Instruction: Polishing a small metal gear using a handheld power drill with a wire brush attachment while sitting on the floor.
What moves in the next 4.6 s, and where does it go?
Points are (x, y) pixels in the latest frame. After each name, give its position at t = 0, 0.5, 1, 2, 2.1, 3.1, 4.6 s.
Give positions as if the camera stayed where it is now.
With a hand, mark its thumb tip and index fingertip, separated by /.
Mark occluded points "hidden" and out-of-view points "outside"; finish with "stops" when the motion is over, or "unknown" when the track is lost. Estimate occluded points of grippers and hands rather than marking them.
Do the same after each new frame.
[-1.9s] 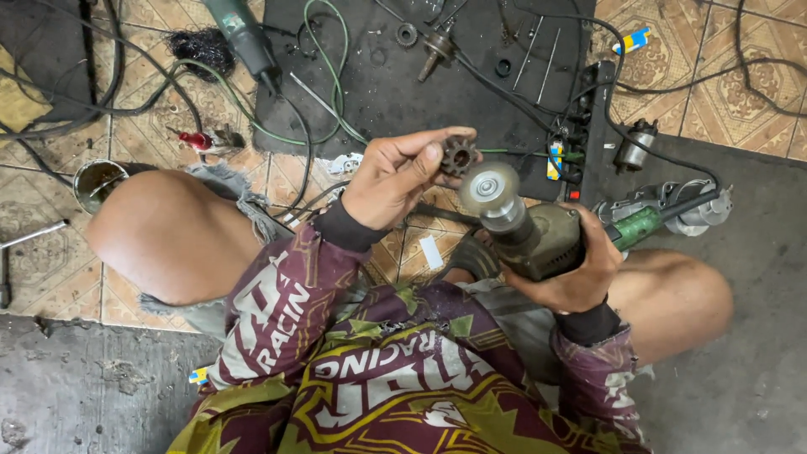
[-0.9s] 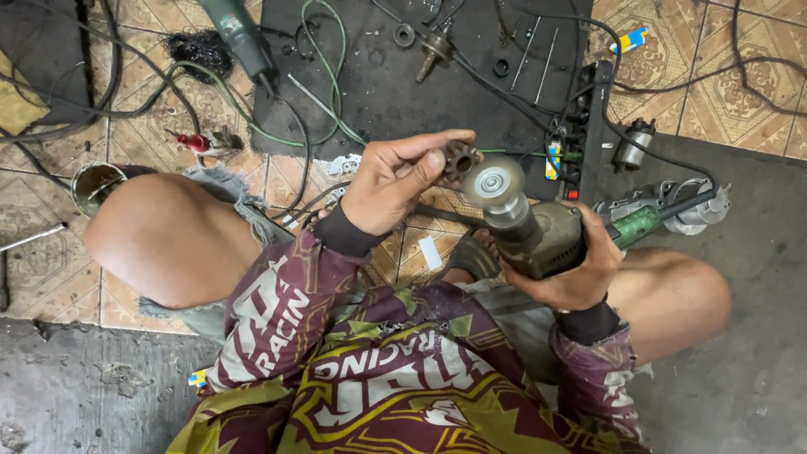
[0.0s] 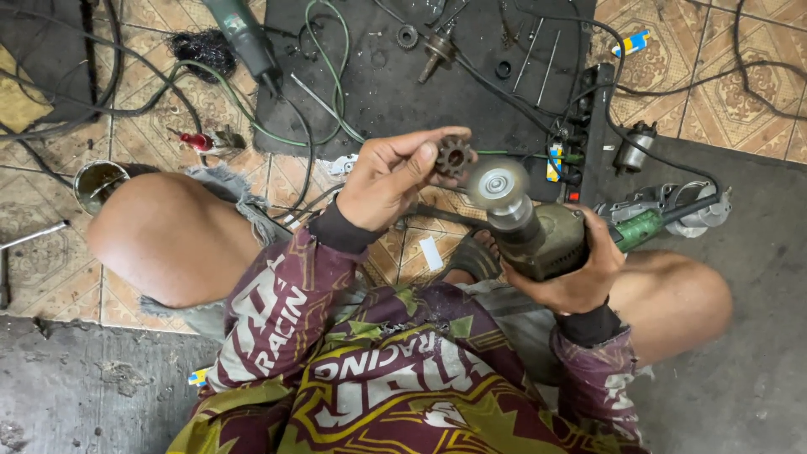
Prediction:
left hand: (434, 143)/(458, 126) (435, 141)/(470, 143) (445, 149)/(468, 145) (436, 157)/(455, 144) (436, 153)/(458, 133) (439, 168)/(447, 139) (449, 170)/(454, 140)

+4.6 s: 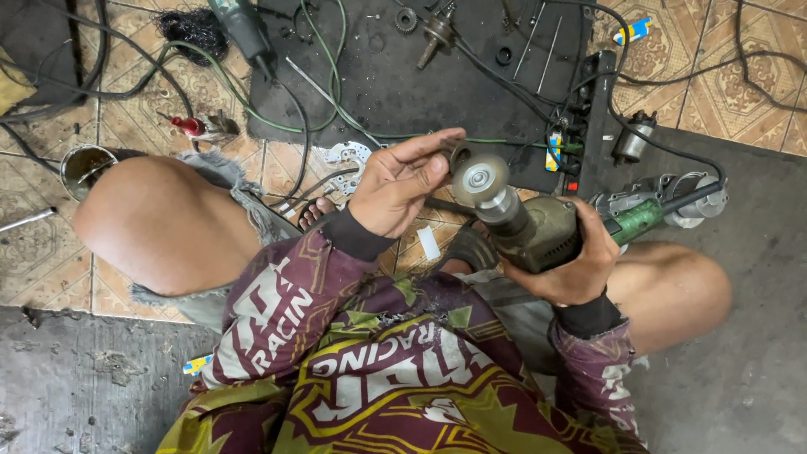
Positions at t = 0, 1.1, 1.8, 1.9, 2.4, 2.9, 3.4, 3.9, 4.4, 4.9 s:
left hand: (447, 162)/(452, 131) (457, 169)/(465, 141) (450, 166)/(458, 138) (453, 167)/(462, 138) (449, 163)/(463, 138) (445, 165)/(462, 142) (440, 158)/(457, 136) (433, 154)/(451, 131) (432, 150)/(447, 127) (430, 150)/(443, 128)

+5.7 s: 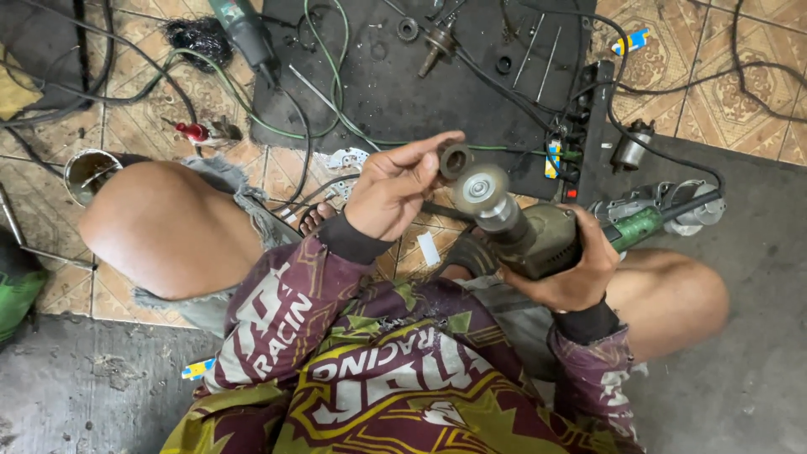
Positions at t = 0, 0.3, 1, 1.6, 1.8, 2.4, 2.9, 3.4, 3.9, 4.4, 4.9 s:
left hand: (433, 157)/(448, 135) (426, 148)/(437, 124) (438, 161)/(452, 138) (431, 155)/(443, 133) (432, 158)/(444, 136) (440, 166)/(450, 142) (452, 170)/(458, 143) (457, 172)/(461, 146) stops

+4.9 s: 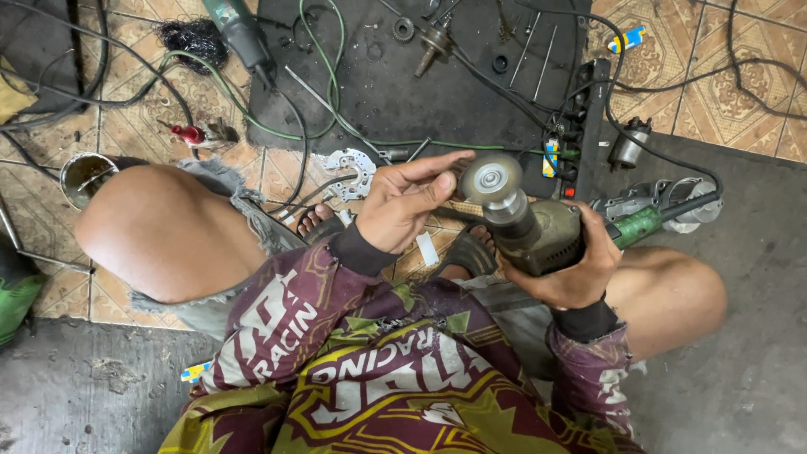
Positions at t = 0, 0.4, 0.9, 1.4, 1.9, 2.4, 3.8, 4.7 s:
small metal gear: (462, 173) (462, 172) (460, 169) (463, 172) (463, 174) (458, 173) (454, 176) (442, 165)
left hand: (455, 176)/(460, 151) (457, 176)/(462, 150) (454, 171)/(459, 145) (457, 177)/(463, 151) (454, 177)/(461, 151) (442, 170)/(453, 145) (434, 171)/(446, 147) (427, 166)/(450, 138)

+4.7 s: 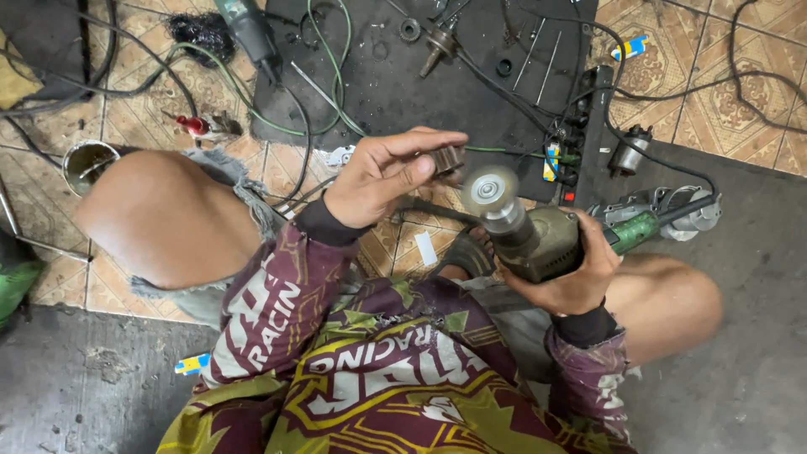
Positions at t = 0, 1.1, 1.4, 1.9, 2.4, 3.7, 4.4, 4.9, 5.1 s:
small metal gear: (446, 159) (443, 179) (442, 179) (442, 180) (436, 171) (443, 180) stops
left hand: (432, 159)/(455, 132) (434, 172)/(454, 154) (438, 173)/(458, 156) (439, 175)/(460, 158) (421, 160)/(445, 142) (440, 173)/(461, 157) (437, 174)/(459, 157) stops

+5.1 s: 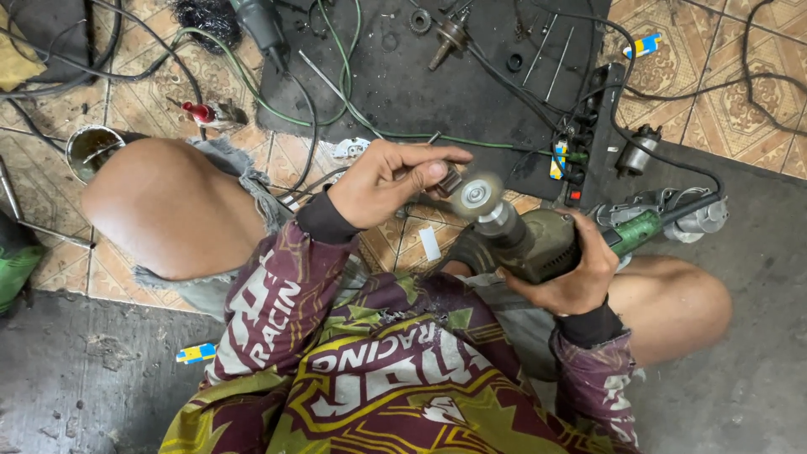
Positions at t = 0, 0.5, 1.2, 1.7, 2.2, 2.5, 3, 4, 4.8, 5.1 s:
small metal gear: (449, 179) (450, 176) (453, 169) (445, 145) (450, 177) stops
left hand: (443, 169)/(466, 155) (442, 167)/(466, 153) (441, 148)/(469, 142) (433, 136)/(449, 122) (444, 169)/(468, 154) (445, 169)/(469, 146) stops

